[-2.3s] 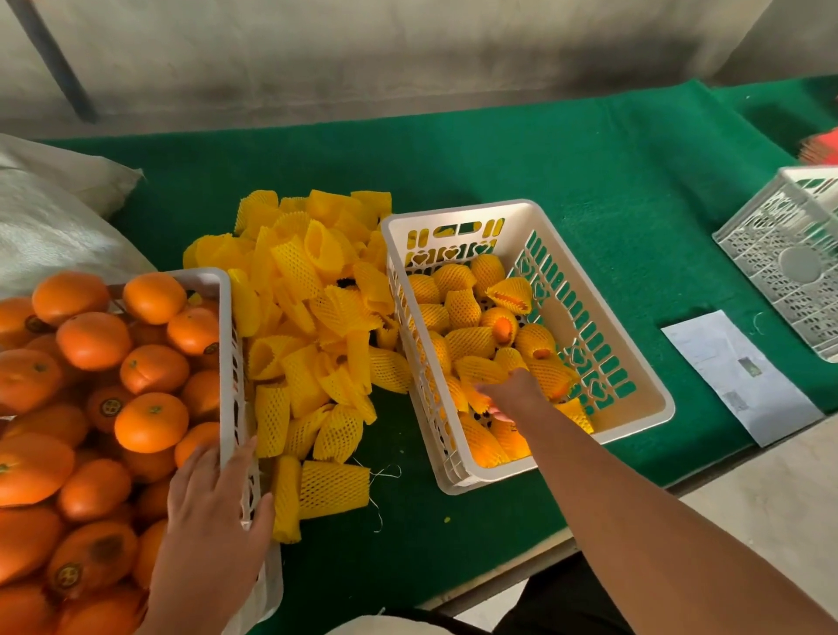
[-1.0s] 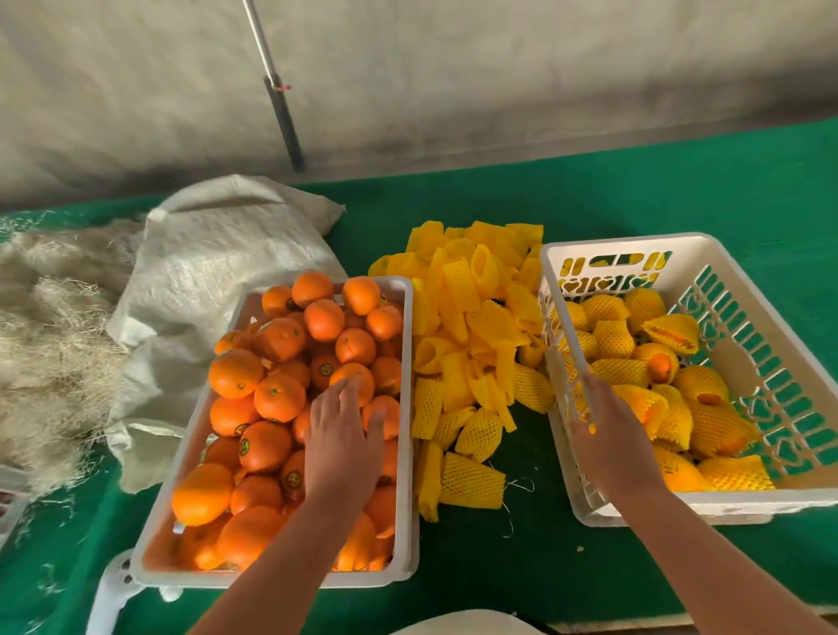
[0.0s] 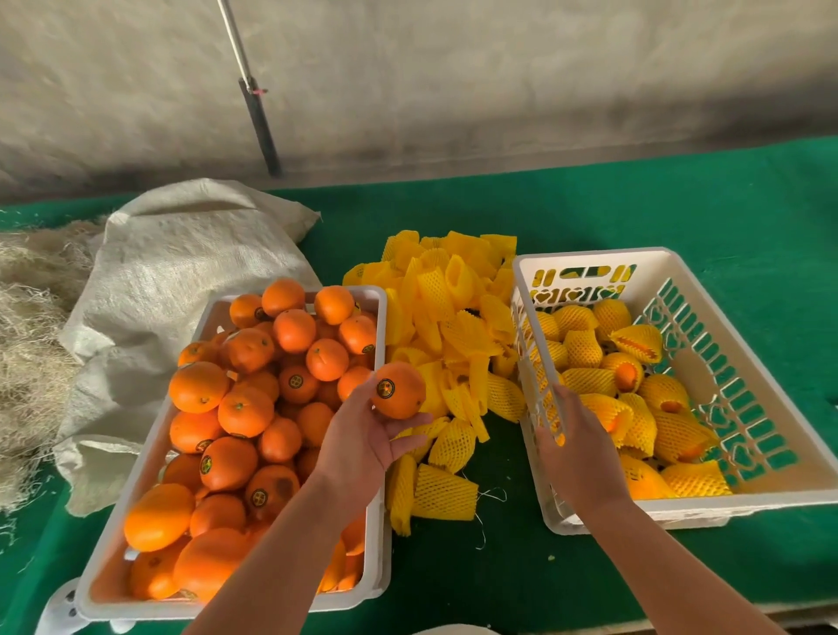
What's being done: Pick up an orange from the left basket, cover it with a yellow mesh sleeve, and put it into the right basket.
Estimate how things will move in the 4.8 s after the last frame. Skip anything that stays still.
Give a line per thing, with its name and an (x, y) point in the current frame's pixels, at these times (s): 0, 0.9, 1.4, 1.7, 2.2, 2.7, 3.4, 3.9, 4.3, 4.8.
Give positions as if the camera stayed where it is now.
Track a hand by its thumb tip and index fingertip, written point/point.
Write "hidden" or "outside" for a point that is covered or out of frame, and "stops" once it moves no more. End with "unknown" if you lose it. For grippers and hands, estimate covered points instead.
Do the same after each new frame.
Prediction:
orange: (397, 389) (424, 400) (429, 408) (434, 421) (499, 502) (463, 485) (496, 480) (494, 471) (471, 460) (457, 437)
yellow mesh sleeve: hidden (476, 389) (481, 388) (484, 406) (493, 434) (522, 464) (515, 438) (506, 431) (487, 432) (474, 434)
left hand: (377, 378)/(395, 373) (444, 416)/(411, 368) (457, 427)/(424, 377) (461, 441)/(436, 388) (511, 501)/(503, 464) (469, 479)/(458, 452) (533, 502)/(481, 435) (523, 490)/(472, 421) (506, 475)/(450, 422) (484, 462)/(432, 409)
right hand: (538, 425)/(555, 381) (478, 428)/(473, 420) (496, 398)/(491, 393) (504, 419)/(494, 411) (485, 494)/(485, 452) (527, 494)/(531, 438) (488, 504)/(515, 441) (484, 503)/(513, 439) (471, 507)/(484, 443) (481, 492)/(551, 396)

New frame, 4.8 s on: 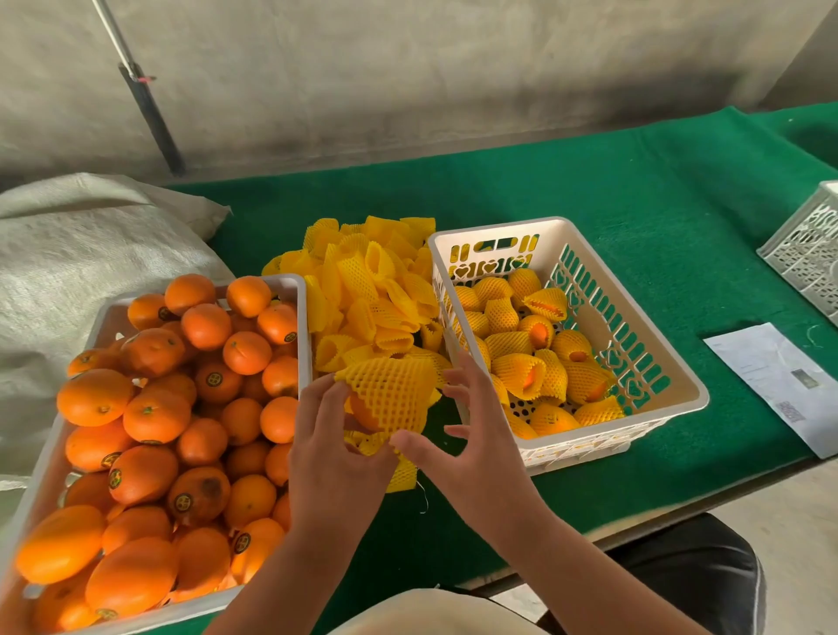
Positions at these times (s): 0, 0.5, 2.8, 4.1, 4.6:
orange: (377, 401) (430, 395) (523, 291) stops
yellow mesh sleeve: (390, 393) (428, 393) (521, 287) stops
orange: (156, 415) (156, 415) hidden (154, 410) (240, 370)
left hand: (403, 419)/(351, 378) (431, 439)/(397, 397) (381, 406)/(347, 427) (197, 426)/(167, 390) (251, 364)/(218, 345)
right hand: (396, 440)/(457, 348) (396, 406)/(462, 340) (512, 300)/(541, 272) (476, 385)/(473, 342) (476, 383)/(475, 336)

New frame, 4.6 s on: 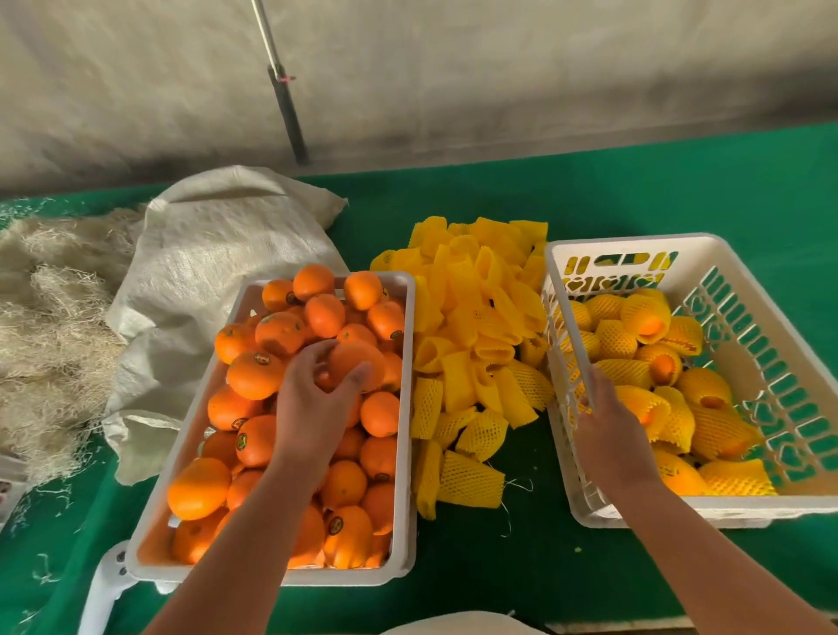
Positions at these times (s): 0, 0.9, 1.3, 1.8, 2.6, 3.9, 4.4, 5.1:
orange: (355, 365) (457, 385) (459, 380) (461, 380) (463, 388) (483, 474) (499, 478) (452, 394)
yellow mesh sleeve: hidden hidden hidden hidden (473, 324) (536, 398) (529, 400) (506, 422)
left hand: (367, 363)/(338, 339) (472, 387)/(451, 357) (471, 388)/(456, 359) (473, 389)/(457, 359) (475, 391)/(460, 359) (478, 458)/(507, 432) (492, 446)/(511, 423) (430, 381)/(459, 378)
right hand: (587, 416)/(594, 364) (514, 382)/(506, 365) (506, 352)/(500, 340) (493, 342)/(494, 318) (480, 339)/(477, 310) (577, 389)/(582, 385) (513, 426)/(536, 384) (533, 496)/(503, 449)

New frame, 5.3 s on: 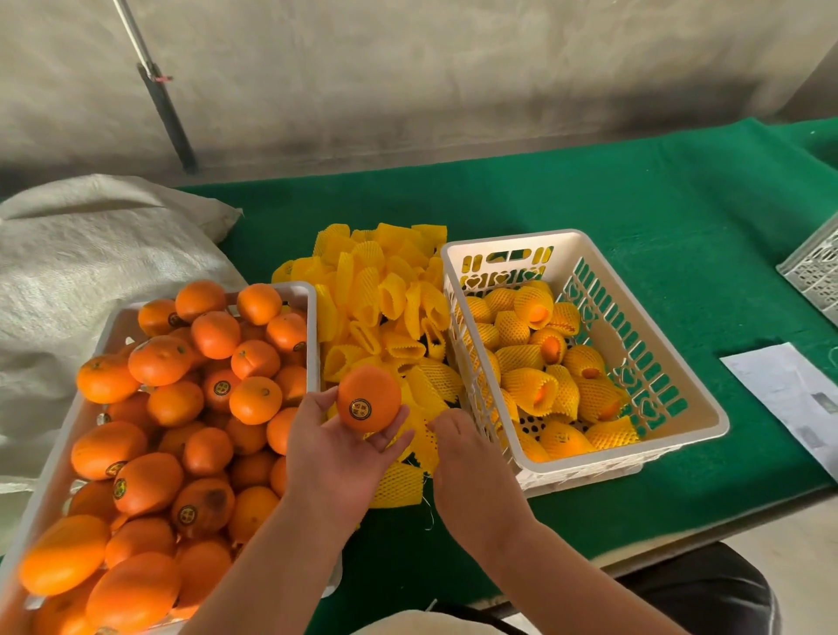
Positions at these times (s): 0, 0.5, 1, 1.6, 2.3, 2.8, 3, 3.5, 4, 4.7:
orange: (369, 398) (395, 408) (414, 430) (384, 412) (430, 407) (565, 376) (585, 396) (579, 402) (588, 410) (588, 410)
yellow mesh sleeve: (416, 432) (424, 420) (419, 399) (395, 406) (431, 403) (563, 373) (582, 393) (576, 400) (589, 408) (589, 408)
left hand: (344, 389)/(368, 385) (383, 395)/(372, 383) (428, 433)/(398, 401) (399, 438)/(358, 392) (429, 450)/(398, 396) (362, 467)/(326, 414) (353, 473)/(332, 413) (348, 477)/(336, 422) (352, 466)/(336, 422) (254, 428)/(263, 369)
right hand: (441, 467)/(423, 432) (425, 446)/(424, 414) (423, 456)/(429, 409) (396, 485)/(383, 445) (396, 419)/(448, 363) (554, 398)/(576, 356) (586, 414)/(595, 373) (565, 421)/(591, 373) (491, 410)/(498, 401) (488, 426)/(493, 404)

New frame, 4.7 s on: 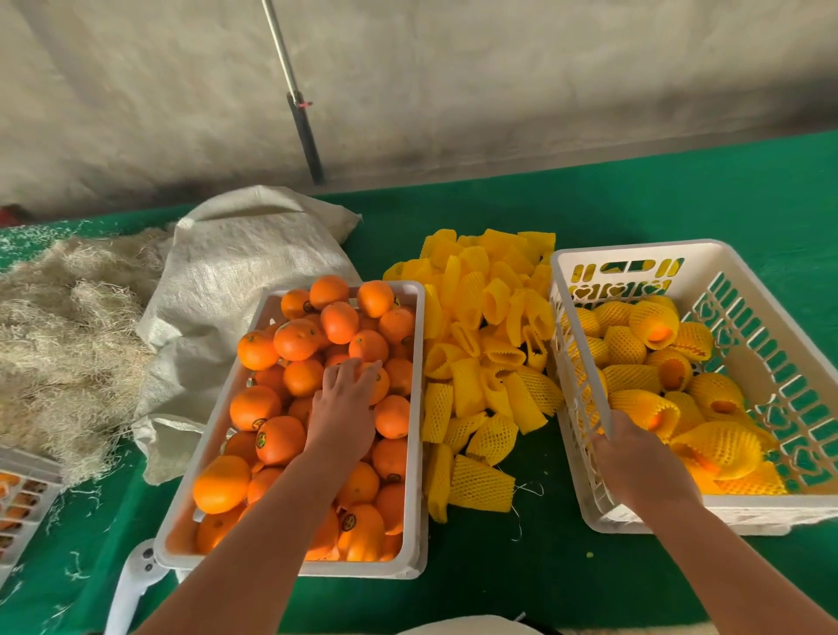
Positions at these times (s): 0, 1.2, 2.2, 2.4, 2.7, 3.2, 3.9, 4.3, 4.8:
orange: (369, 382) (453, 393) (467, 410) (504, 459) (505, 474) (485, 416) (527, 464) (497, 437) (535, 438)
yellow mesh sleeve: (492, 440) (492, 440) (521, 447) (521, 453) (519, 462) (517, 478) (533, 427) (509, 422) (540, 430)
left hand: (363, 408)/(375, 357) (460, 401)/(439, 366) (468, 405)/(460, 387) (524, 459)/(507, 427) (506, 446)/(492, 438) (471, 399)/(484, 403) (546, 482)/(512, 418) (520, 454)/(473, 401) (533, 473)/(509, 421)
right hand: (592, 444)/(599, 422) (498, 491)/(479, 452) (520, 448)/(510, 425) (504, 465)/(504, 424) (498, 485)/(499, 416) (525, 503)/(520, 426) (527, 475)/(555, 413) (512, 496)/(505, 432) (543, 415)/(521, 409)

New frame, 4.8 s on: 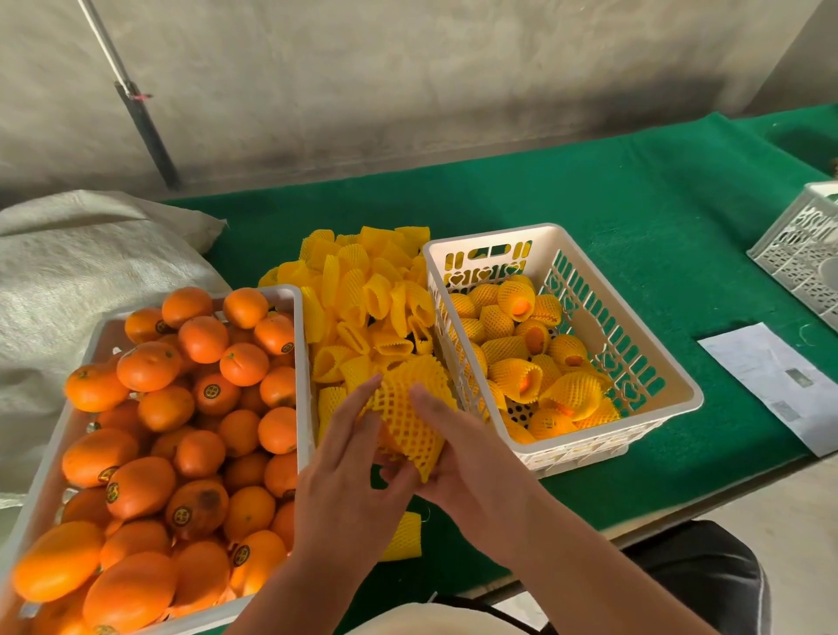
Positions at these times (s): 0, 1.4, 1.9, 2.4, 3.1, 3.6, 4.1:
orange: (409, 416) (522, 393) (522, 405) stops
yellow mesh sleeve: (414, 408) (519, 391) (521, 403) stops
orange: (278, 429) (278, 429) (278, 429) (277, 426) (258, 420) (342, 444) (366, 444)
yellow mesh sleeve: (398, 538) (398, 538) (381, 534) (401, 486) (414, 456) (412, 447) (393, 420)
left hand: (414, 450)/(388, 406) (332, 476)/(330, 437) (334, 467)/(336, 440) (297, 442)/(298, 426) (280, 414)/(242, 396) (335, 431)/(353, 416) (381, 457)/(364, 409)
right hand: (412, 393)/(400, 393) (505, 392)/(525, 372) (406, 554)/(390, 544) (399, 504)/(400, 490) (412, 482)/(426, 451) (405, 473)/(421, 441) (398, 436)/(392, 444)

